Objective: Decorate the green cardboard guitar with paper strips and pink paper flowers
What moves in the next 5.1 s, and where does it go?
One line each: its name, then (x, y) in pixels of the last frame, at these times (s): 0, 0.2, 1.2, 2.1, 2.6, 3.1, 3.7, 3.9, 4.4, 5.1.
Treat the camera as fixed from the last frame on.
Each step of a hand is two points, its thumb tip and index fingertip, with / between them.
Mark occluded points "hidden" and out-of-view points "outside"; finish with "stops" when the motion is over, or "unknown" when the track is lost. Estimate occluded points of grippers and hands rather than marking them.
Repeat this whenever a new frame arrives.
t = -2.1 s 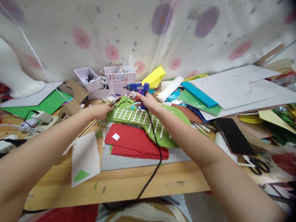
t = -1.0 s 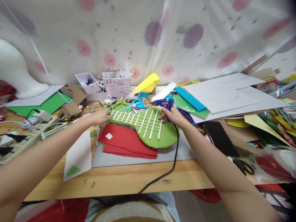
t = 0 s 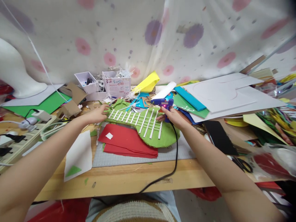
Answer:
blue hot glue gun: (165, 104) (169, 101) (180, 103) (158, 112) stops
green cardboard guitar: (145, 123) (144, 123) (129, 116) (130, 144) (126, 143) (127, 142) (115, 139) (110, 135) stops
left hand: (106, 117)/(109, 107) (100, 107)/(99, 97) (117, 112)/(133, 104) (125, 127)/(140, 128) (118, 123)/(136, 123) (118, 107)/(115, 107) (120, 102)/(119, 103) (123, 107)/(122, 104) (119, 108)/(117, 104) (110, 107)/(109, 105)
right hand: (160, 107)/(161, 106) (165, 104)/(166, 103) (175, 106)/(176, 103) (156, 115)/(159, 112) (156, 117)/(162, 114) (135, 118)/(135, 116) (126, 117)/(132, 114) (126, 116)/(132, 113) (127, 117)/(131, 115) (122, 112)/(129, 109)

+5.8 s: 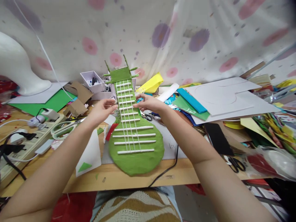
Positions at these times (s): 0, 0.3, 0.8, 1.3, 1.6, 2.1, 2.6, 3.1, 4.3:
green cardboard guitar: (131, 128) (136, 133) (139, 135) stops
pink and white paper flower: (62, 142) (62, 142) (71, 139) (67, 131) (76, 110) (118, 117) (128, 123) (131, 121) (124, 118)
left hand: (119, 106)/(114, 102) (90, 115)/(86, 116) (64, 148)/(79, 137) (65, 129)/(73, 121) (79, 113)/(76, 99) (98, 111)/(96, 107) (118, 112)/(116, 113) (124, 115)/(123, 115) (125, 116)/(125, 114)
right hand: (132, 107)/(135, 100) (129, 110)/(130, 108) (128, 116)/(128, 115) (131, 112)/(130, 110) (119, 111)/(119, 107) (121, 122)/(121, 112) (131, 115)/(126, 114) (133, 117)/(134, 113) (132, 119)/(136, 116)

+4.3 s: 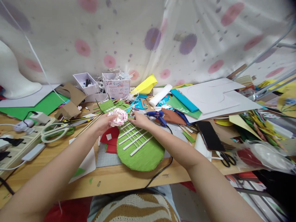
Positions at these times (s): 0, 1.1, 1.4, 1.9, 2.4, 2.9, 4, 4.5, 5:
green cardboard guitar: (135, 136) (119, 112) (118, 112) (118, 109) (118, 109) (118, 109) (118, 109) (119, 110) (119, 115)
pink and white paper flower: (118, 117) (105, 116) (109, 123) (110, 126) (112, 126) (112, 127) (111, 128) (112, 130) (111, 143)
left hand: (120, 116)/(120, 115) (108, 115)/(105, 113) (113, 123)/(105, 118) (114, 124)/(104, 119) (114, 123)/(101, 115) (113, 123)/(103, 116) (110, 116)/(103, 112) (113, 114)/(108, 110) (119, 148)/(118, 135)
right hand: (128, 119)/(131, 116) (116, 98)/(121, 99) (117, 98)/(121, 99) (128, 117)/(127, 117) (119, 127)/(120, 120) (135, 124)/(134, 120) (137, 119)/(136, 118) (122, 101)/(126, 100) (120, 99)/(124, 101)

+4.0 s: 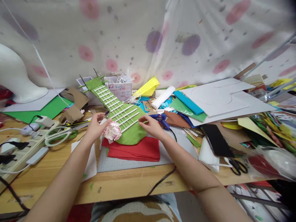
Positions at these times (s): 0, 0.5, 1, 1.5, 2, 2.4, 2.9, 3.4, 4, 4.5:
green cardboard guitar: (121, 113) (121, 113) (120, 118) (129, 134) (131, 136) stops
pink and white paper flower: (112, 131) (114, 133) (112, 147) (85, 116) (103, 113) (98, 109) (96, 112) (122, 118) (116, 107) (118, 108)
left hand: (112, 119)/(105, 115) (114, 117)/(110, 114) (120, 153)/(119, 138) (79, 105)/(84, 109) (101, 107)/(105, 107) (92, 103)/(97, 103) (95, 106)/(99, 105) (121, 114)/(119, 111) (119, 109)/(116, 105) (120, 109)/(116, 105)
right hand: (138, 123)/(137, 121) (124, 104)/(128, 102) (122, 102)/(126, 103) (129, 114)/(132, 114) (130, 115)/(131, 115) (139, 110)/(139, 110) (143, 103)/(142, 102) (140, 89)/(142, 95) (147, 96)/(147, 99) (144, 99)/(144, 103)

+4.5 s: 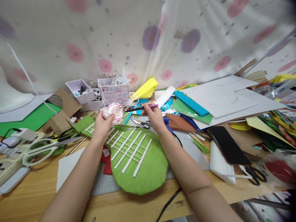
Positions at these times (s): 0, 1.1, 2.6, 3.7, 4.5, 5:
pink and white paper flower: (113, 113) (112, 114) (105, 116) (117, 117) stops
black brush pen: (141, 108) (140, 109) hidden (144, 116) (141, 118) (141, 118)
left hand: (116, 114)/(111, 110) (114, 115)/(110, 110) (105, 116)/(103, 112) (118, 118)/(115, 113) stops

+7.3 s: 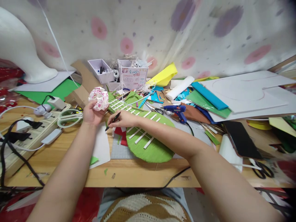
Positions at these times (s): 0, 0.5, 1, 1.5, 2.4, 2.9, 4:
black brush pen: (114, 120) (115, 121) (119, 100) (114, 110) (112, 119) stops
left hand: (99, 100)/(98, 95) (99, 103)/(99, 97) (98, 102)/(97, 96) (94, 102)/(91, 97) (93, 101)/(92, 96) (94, 102)/(93, 98) (96, 102)/(93, 97)
right hand: (109, 127)/(108, 126) (110, 126)/(109, 126) (115, 105)/(118, 111) (115, 119)/(112, 118) (108, 122)/(110, 122) stops

